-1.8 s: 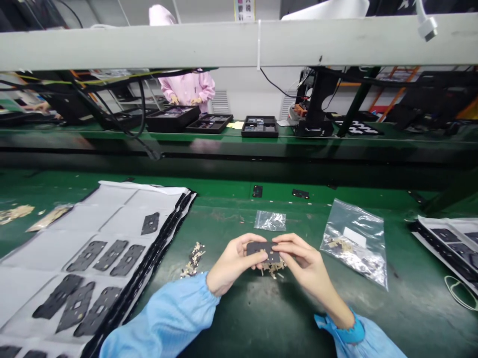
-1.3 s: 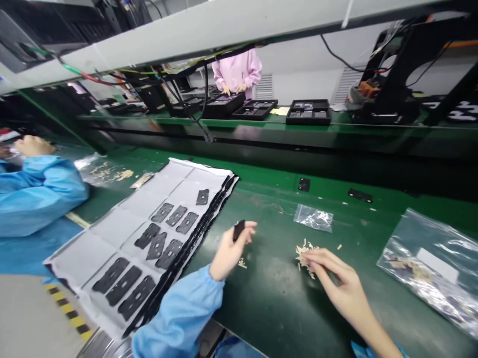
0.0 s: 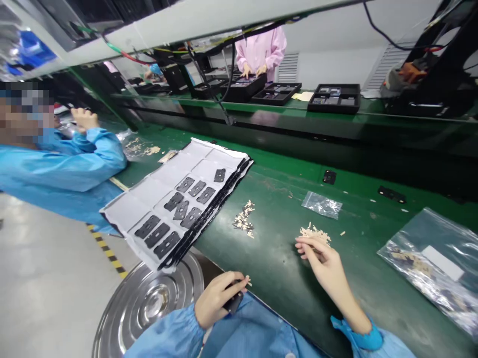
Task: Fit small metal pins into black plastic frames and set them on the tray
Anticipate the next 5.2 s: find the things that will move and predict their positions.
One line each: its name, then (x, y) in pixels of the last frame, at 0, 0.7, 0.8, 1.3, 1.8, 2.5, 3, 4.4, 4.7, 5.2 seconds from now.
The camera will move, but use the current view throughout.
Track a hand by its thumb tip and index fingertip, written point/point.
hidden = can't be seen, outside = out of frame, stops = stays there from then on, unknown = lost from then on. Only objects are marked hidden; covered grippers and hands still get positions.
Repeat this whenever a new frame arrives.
black plastic frame: (234, 301) (215, 241) (213, 237) (245, 232) (319, 223) (312, 232) (312, 236) (312, 231) (313, 236) (308, 230)
small black and gold metal pin: (248, 280) (229, 231) (226, 229) (266, 231) (344, 227) (330, 234) (328, 236) (331, 236) (331, 235) (340, 232)
left hand: (240, 292)/(252, 280) (227, 234)/(229, 235) (224, 232)/(226, 232) (260, 233)/(264, 232) (339, 229)/(344, 224) (327, 235)/(326, 239) (324, 239)/(326, 241) (327, 237)/(329, 238) (327, 238)/(333, 237) (322, 232)/(324, 235)
right hand: (301, 246)/(294, 243) (248, 316)/(234, 287) (244, 302)/(235, 269) (274, 230)/(267, 230) (350, 232)/(347, 233) (334, 237)/(334, 236) (335, 241)/(329, 237) (335, 237)/(333, 238) (336, 237)/(332, 238) (345, 235)/(343, 234)

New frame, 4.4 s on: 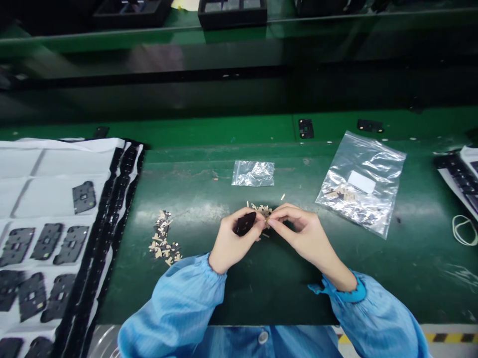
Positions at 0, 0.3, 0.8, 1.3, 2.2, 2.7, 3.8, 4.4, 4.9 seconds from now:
black plastic frame: (245, 224) (246, 231) (240, 225) (236, 220) (249, 234) (247, 235) (248, 238) (247, 233) (242, 222)
small black and gold metal pin: (267, 220) (266, 219) (275, 210) (272, 215) (269, 217) (269, 218) (270, 219) (264, 219) (268, 220)
left hand: (264, 222)/(266, 222) (264, 224)/(269, 221) (256, 218)/(260, 221) (253, 215)/(257, 218) (262, 226)/(267, 221) (262, 227)/(266, 220) (261, 226)/(268, 220) (261, 224)/(268, 214) (262, 220)/(265, 220)
right hand: (271, 221)/(268, 223) (271, 221)/(268, 223) (280, 212)/(279, 212) (277, 217)/(274, 219) (273, 216)/(274, 219) (273, 217)/(273, 220) (276, 215)/(275, 218) (270, 222)/(267, 216) (274, 219)/(272, 219)

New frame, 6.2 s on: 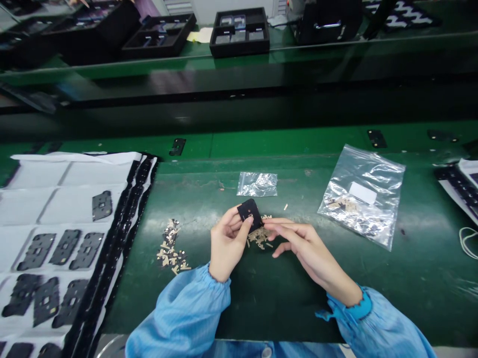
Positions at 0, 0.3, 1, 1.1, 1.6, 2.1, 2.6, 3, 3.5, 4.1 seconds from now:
black plastic frame: (250, 216) (251, 216) (251, 217) (252, 218) (256, 222) (258, 224) (254, 222) (260, 230) (265, 232) (261, 241)
small black and gold metal pin: (264, 223) (263, 223) (264, 225) (265, 226) (269, 232) (270, 233) hidden hidden hidden hidden
left hand: (254, 218)/(249, 205) (254, 218)/(250, 206) (255, 219)/(251, 207) (256, 220)/(251, 206) (259, 223)/(257, 208) (259, 224)/(258, 210) (254, 221)/(255, 214) (262, 232)/(267, 226) (264, 236)/(270, 235) (267, 240)/(275, 226)
right hand: (276, 227)/(265, 228) (276, 228)/(265, 229) (278, 226)/(268, 228) (278, 225)/(269, 227) (273, 233)/(270, 232) (272, 236)/(270, 235) (272, 236)/(269, 227) (276, 234)/(265, 230) (286, 237)/(268, 232) (274, 236)/(265, 235)

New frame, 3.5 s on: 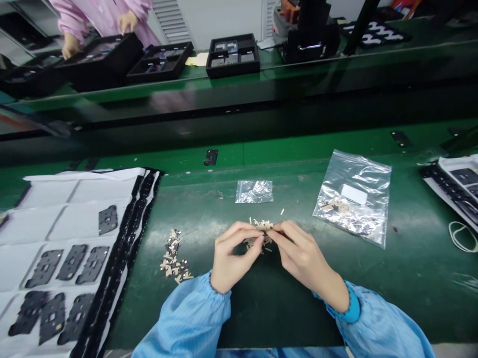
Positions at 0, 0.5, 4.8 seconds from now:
black plastic frame: (261, 236) (262, 241) (169, 157)
left hand: (260, 239)/(266, 237) (263, 243)/(269, 229) (135, 198)/(157, 188)
right hand: (281, 239)/(265, 235) (270, 238)/(261, 238) unknown

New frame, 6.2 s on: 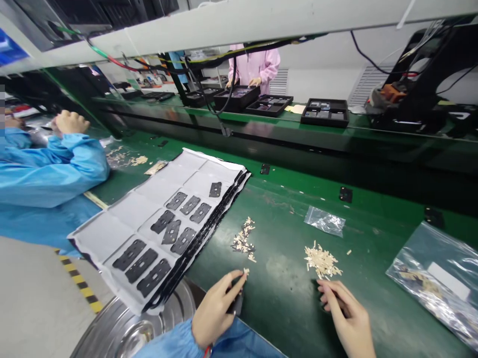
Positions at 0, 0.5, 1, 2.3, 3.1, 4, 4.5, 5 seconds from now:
black plastic frame: (236, 301) (254, 348) (326, 257) (318, 261) (311, 247) (317, 257) (312, 250) (315, 254)
small black and gold metal pin: (246, 271) (289, 263) (349, 251) (333, 258) (328, 256) (336, 257) (356, 250) (342, 247)
left hand: (231, 302)/(252, 275) (269, 332)/(278, 335) (345, 255)/(346, 258) (331, 263)/(332, 269) (326, 253)/(324, 255) (333, 261)/(336, 263) (322, 250)/(325, 255) (322, 254)/(328, 250)
right hand: (324, 292)/(319, 284) (325, 290)/(318, 285) (362, 257)/(352, 254) (339, 267)/(333, 263) (344, 267)/(329, 261) (341, 261)/(336, 261) (361, 253)/(356, 252) (359, 253)/(345, 247)

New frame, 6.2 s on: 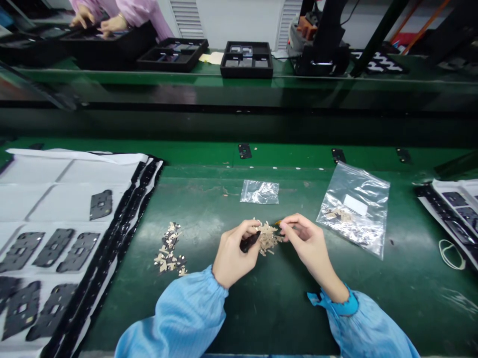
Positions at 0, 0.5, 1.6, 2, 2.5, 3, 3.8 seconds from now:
black plastic frame: (249, 241) (250, 246) (247, 234) (247, 236) (251, 242) (252, 240) (249, 221)
small black and gold metal pin: (277, 225) (269, 232) (270, 234) (271, 231) (272, 230) (281, 223) (262, 230)
left hand: (258, 238)/(262, 230) (264, 240)/(271, 235) (266, 234)/(269, 235) (267, 235)/(269, 233) (268, 241)/(268, 246) (262, 238)/(257, 242) (254, 222)/(251, 211)
right hand: (281, 225)/(281, 226) (272, 234)/(271, 237) (274, 234)/(272, 235) (273, 229)/(271, 232) (277, 229)/(276, 228) (288, 221)/(285, 224) (275, 233)/(265, 236)

